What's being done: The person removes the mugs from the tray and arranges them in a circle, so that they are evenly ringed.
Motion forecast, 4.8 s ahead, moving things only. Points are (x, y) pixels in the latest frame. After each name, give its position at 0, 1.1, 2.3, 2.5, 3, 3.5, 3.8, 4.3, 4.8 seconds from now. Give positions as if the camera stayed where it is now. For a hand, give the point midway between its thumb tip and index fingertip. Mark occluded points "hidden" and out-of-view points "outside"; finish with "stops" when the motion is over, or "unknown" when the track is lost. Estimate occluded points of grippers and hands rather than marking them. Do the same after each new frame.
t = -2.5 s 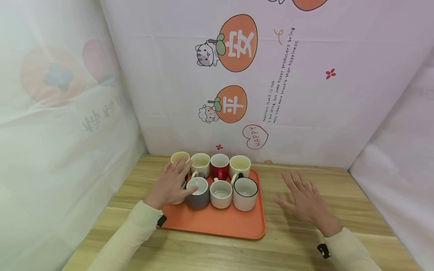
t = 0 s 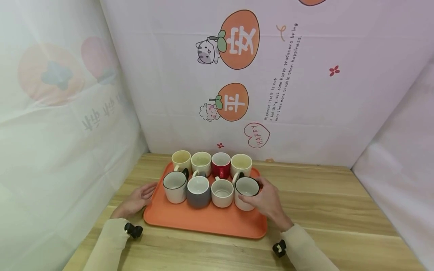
white mug with black rim: (247, 193) (284, 180) (308, 173) stops
right hand: (249, 189) (289, 174) (313, 170) (314, 170) (317, 165) (288, 167) (266, 175) (241, 189) (228, 194)

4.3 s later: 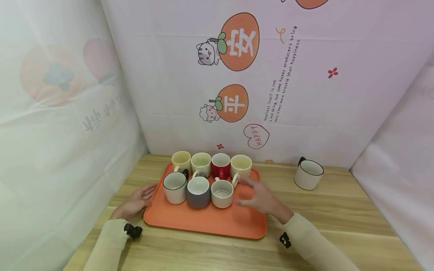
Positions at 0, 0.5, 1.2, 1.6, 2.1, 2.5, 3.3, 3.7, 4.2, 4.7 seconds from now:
short off-white mug: (222, 194) (222, 194) (223, 197) (234, 203) (268, 196) (283, 188) (287, 184) (289, 182) stops
right hand: (241, 190) (228, 194) (226, 195) (236, 201) (271, 195) (287, 187) (292, 184) (295, 184) (297, 184) (277, 175)

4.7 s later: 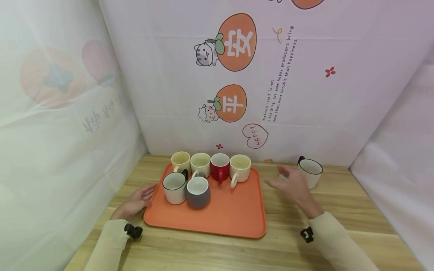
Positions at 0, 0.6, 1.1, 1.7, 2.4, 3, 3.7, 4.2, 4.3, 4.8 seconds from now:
gray mug: (198, 193) (198, 193) (198, 193) (198, 192) (208, 200) (239, 205) (306, 200) (333, 197) (336, 194) (338, 184)
right hand: (276, 174) (223, 181) (204, 189) (201, 189) (210, 194) (240, 199) (311, 195) (338, 191) (340, 189) (345, 180)

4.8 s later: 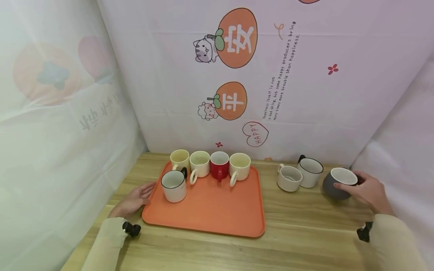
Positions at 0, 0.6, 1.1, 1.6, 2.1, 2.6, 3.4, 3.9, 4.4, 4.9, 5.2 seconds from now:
white mug with black rim: (174, 186) (174, 186) (174, 186) (174, 186) (174, 186) (174, 186) (173, 186) (174, 190) (189, 202) (245, 201) (296, 202)
right hand: (346, 180) (341, 177) (341, 173) (309, 160) (237, 168) (195, 178) (175, 184) (176, 186) (192, 197) (249, 196) (302, 197)

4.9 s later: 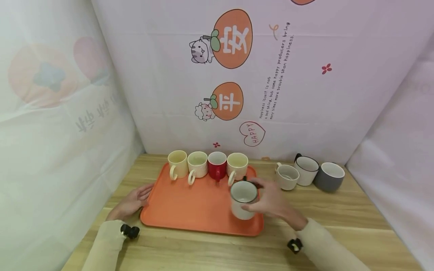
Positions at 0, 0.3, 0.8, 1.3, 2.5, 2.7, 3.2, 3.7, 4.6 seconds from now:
white mug with black rim: (243, 199) (293, 200) (357, 199) (358, 198) (351, 195) stops
right hand: (247, 195) (299, 195) (364, 195) (370, 193) (351, 180) (322, 176) (253, 181) (233, 181) (254, 178)

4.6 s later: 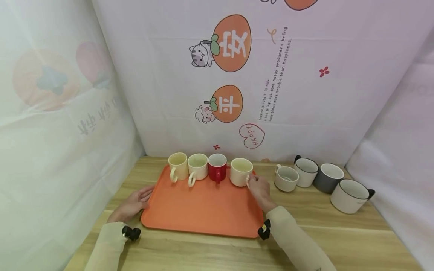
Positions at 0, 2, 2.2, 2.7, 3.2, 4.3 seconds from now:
cream mug with loop handle: (241, 172) hidden hidden hidden (358, 219) (358, 219)

